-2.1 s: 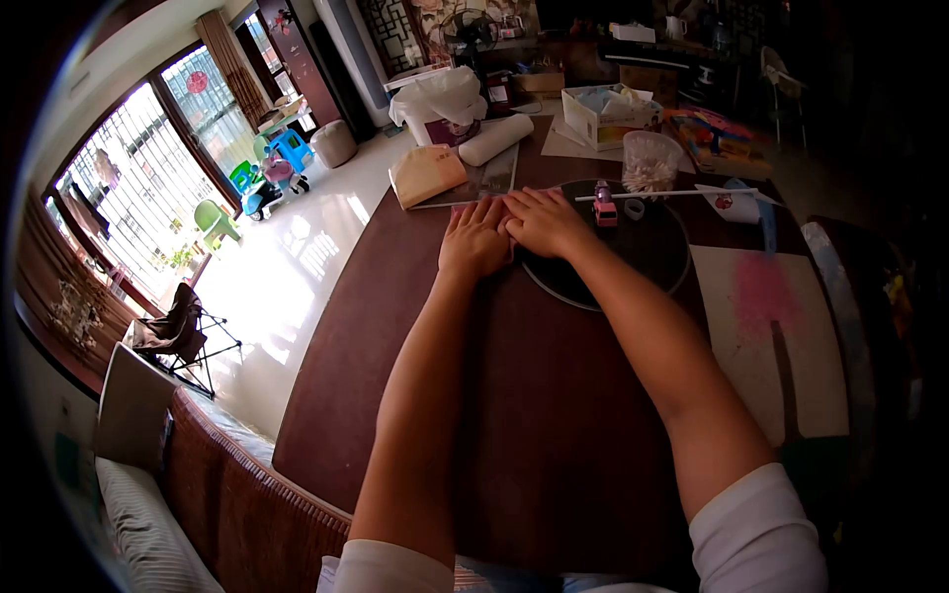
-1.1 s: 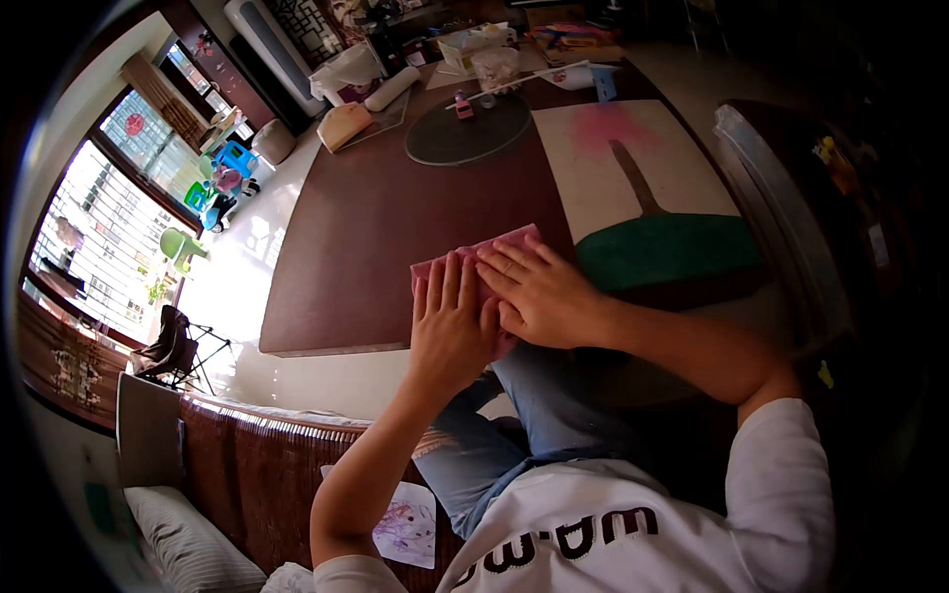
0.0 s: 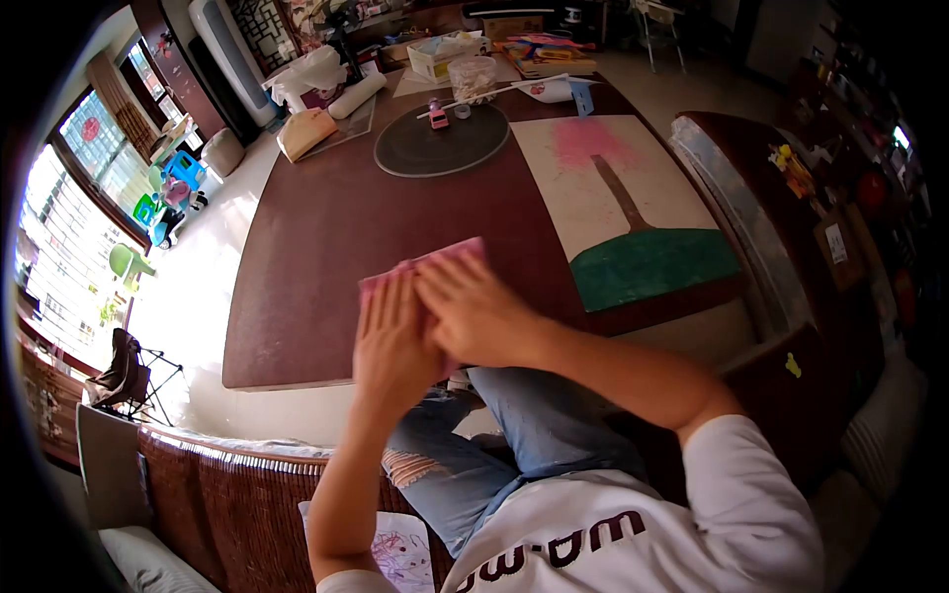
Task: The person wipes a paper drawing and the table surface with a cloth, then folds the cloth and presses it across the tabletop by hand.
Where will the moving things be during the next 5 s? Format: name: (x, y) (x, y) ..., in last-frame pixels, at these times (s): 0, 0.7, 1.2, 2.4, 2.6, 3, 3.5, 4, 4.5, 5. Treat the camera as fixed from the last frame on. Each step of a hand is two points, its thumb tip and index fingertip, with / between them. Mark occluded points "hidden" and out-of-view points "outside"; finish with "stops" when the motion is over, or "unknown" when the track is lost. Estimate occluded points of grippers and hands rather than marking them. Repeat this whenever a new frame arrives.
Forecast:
pink cloth: (427, 304) (633, 267) (685, 236) (648, 193) (645, 163) (610, 164) (345, 250) (351, 330) (481, 304) (259, 358)
left hand: (440, 318)/(415, 270) (647, 285)/(630, 236) (690, 238)/(683, 199) (661, 199)/(645, 163) (657, 167)/(640, 136) (618, 165)/(602, 134) (345, 254)/(325, 226) (364, 329)/(322, 301) (505, 320)/(457, 278) (264, 358)/(234, 337)
right hand: (440, 326)/(428, 275) (652, 285)/(646, 241) (699, 241)/(691, 206) (668, 200)/(657, 168) (664, 168)/(650, 142) (625, 165)/(607, 138) (350, 252)/(336, 222) (368, 334)/(337, 303) (519, 323)/(476, 278) (272, 359)/(246, 334)

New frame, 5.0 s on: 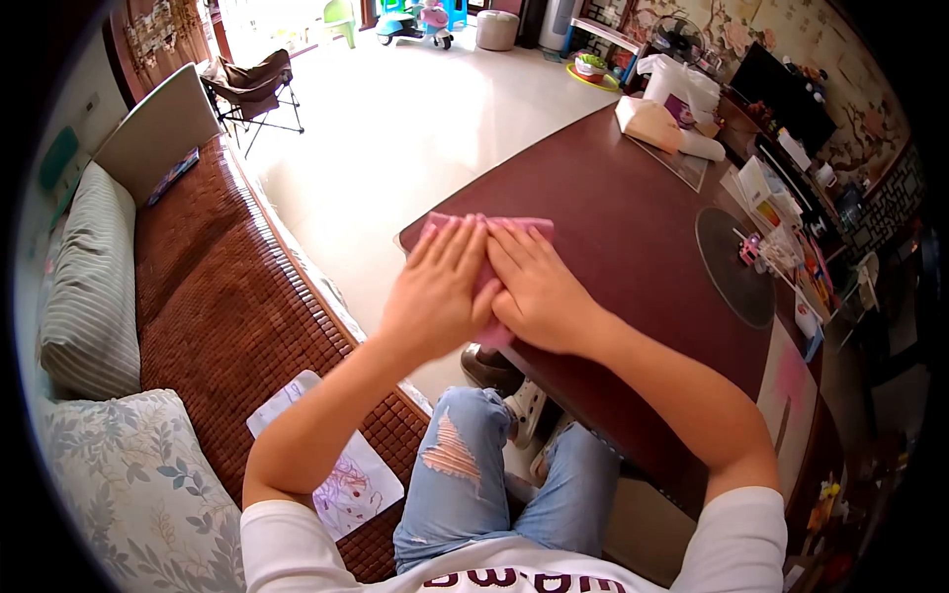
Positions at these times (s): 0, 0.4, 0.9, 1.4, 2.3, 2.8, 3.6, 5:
pink cloth: (485, 271) (481, 217) (608, 403) (574, 298) (588, 275) (656, 412) (573, 151) (670, 210)
left hand: (494, 280)/(478, 220) (478, 216)/(458, 175) (614, 426)/(608, 359) (586, 306)/(568, 245) (593, 285)/(587, 230) (652, 430)/(667, 371) (571, 157)/(564, 129) (672, 217)/(670, 188)
right hand: (499, 289)/(494, 234) (477, 221)/(475, 182) (618, 438)/(623, 383) (583, 318)/(586, 264) (594, 296)/(601, 252) (651, 447)/(672, 392) (570, 153)/(572, 132) (678, 222)/(677, 197)

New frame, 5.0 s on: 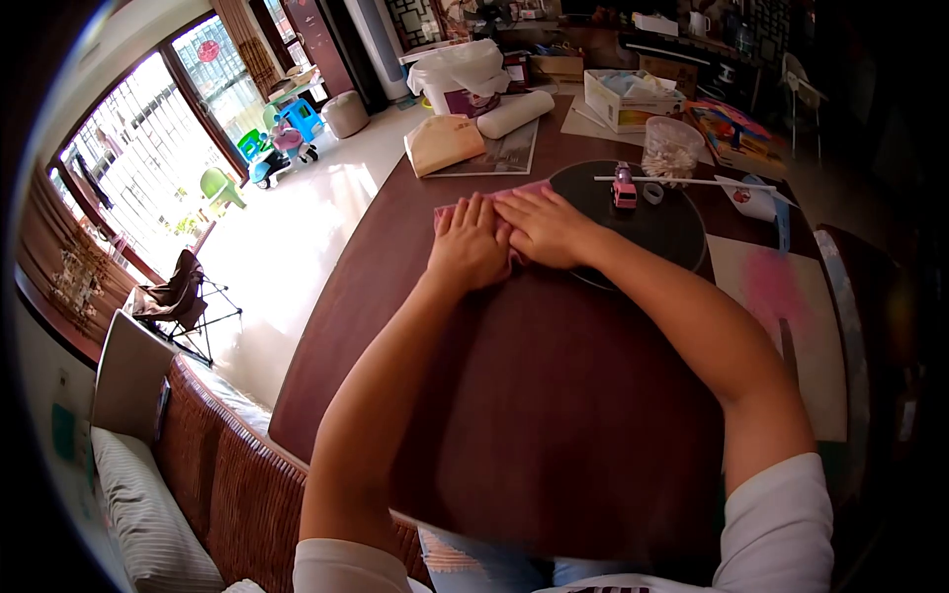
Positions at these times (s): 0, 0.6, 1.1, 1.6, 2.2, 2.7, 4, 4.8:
pink cloth: (498, 224) (491, 257) (437, 396) (392, 222) (385, 258) (522, 469) (544, 244) (655, 296)
left hand: (502, 231)/(487, 198) (490, 273)/(480, 235) (441, 413)/(421, 353) (379, 255)/(389, 218) (385, 272)/(374, 243) (534, 489)/(514, 426) (545, 259)/(530, 221) (669, 312)/(652, 257)
right hand: (508, 233)/(499, 202) (504, 277)/(498, 236) (449, 427)/(439, 368) (380, 231)/(384, 204) (383, 267)/(387, 232) (544, 502)/(534, 443) (558, 266)/(551, 225) (674, 325)/(666, 273)

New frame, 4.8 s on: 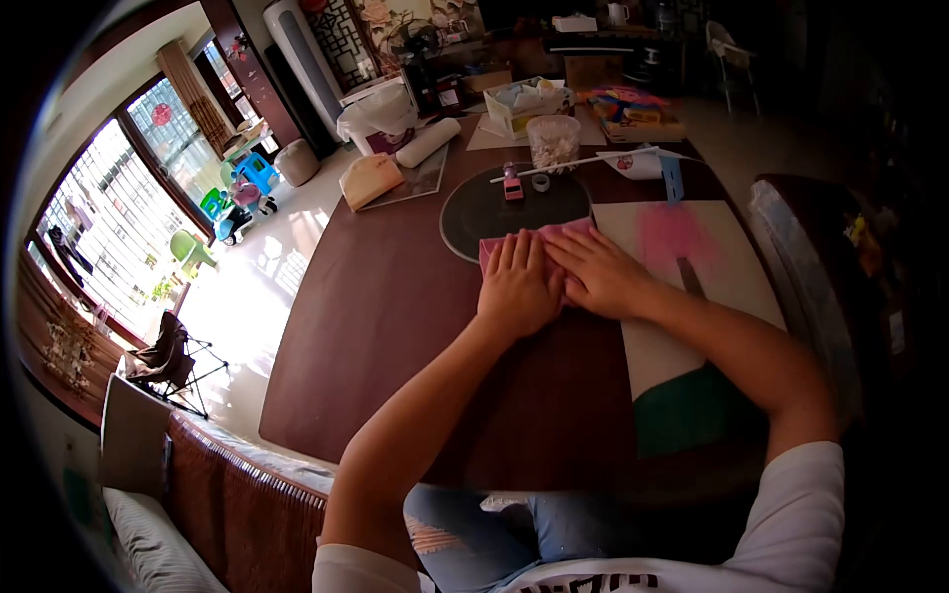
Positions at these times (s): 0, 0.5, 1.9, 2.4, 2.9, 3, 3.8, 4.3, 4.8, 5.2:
pink cloth: (543, 264) (530, 224) (764, 405) (498, 456) (379, 457) (405, 462) (598, 446) (303, 423) (283, 389) (383, 451)
left hand: (558, 274)/(534, 234) (544, 236)/(524, 205) (781, 421)/(775, 374) (505, 476)/(487, 423) (384, 470)/(367, 430) (415, 475)/(395, 432) (622, 481)/(606, 427) (306, 430)/(288, 398) (276, 398)/(259, 380) (404, 458)/(366, 419)
right hand: (566, 285)/(550, 243) (549, 237)/(537, 209) (787, 430)/(787, 393) (519, 482)/(512, 438) (392, 480)/(383, 439) (422, 486)/(413, 445) (627, 489)/(614, 440) (314, 443)/(296, 404) (281, 407)/(268, 376) (418, 475)/(387, 441)

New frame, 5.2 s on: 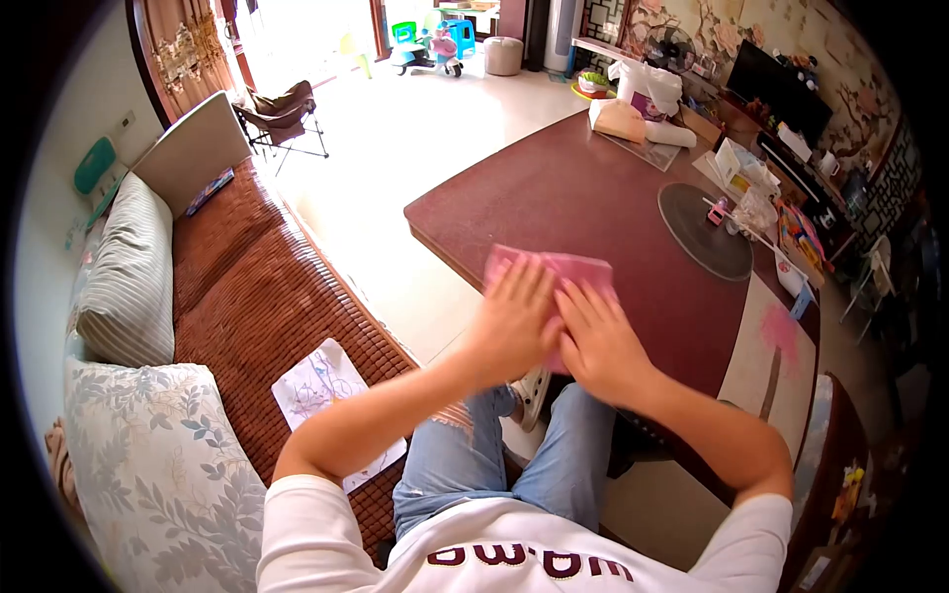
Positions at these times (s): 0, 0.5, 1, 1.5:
pink cloth: (547, 301) (565, 287) (508, 170) (536, 243)
left hand: (559, 318)/(546, 268) (574, 309)/(566, 259) (503, 170)/(491, 148) (542, 251)/(527, 209)
right hand: (566, 338)/(565, 294) (556, 355)/(578, 280) (496, 170)/(501, 152) (541, 264)/(550, 227)

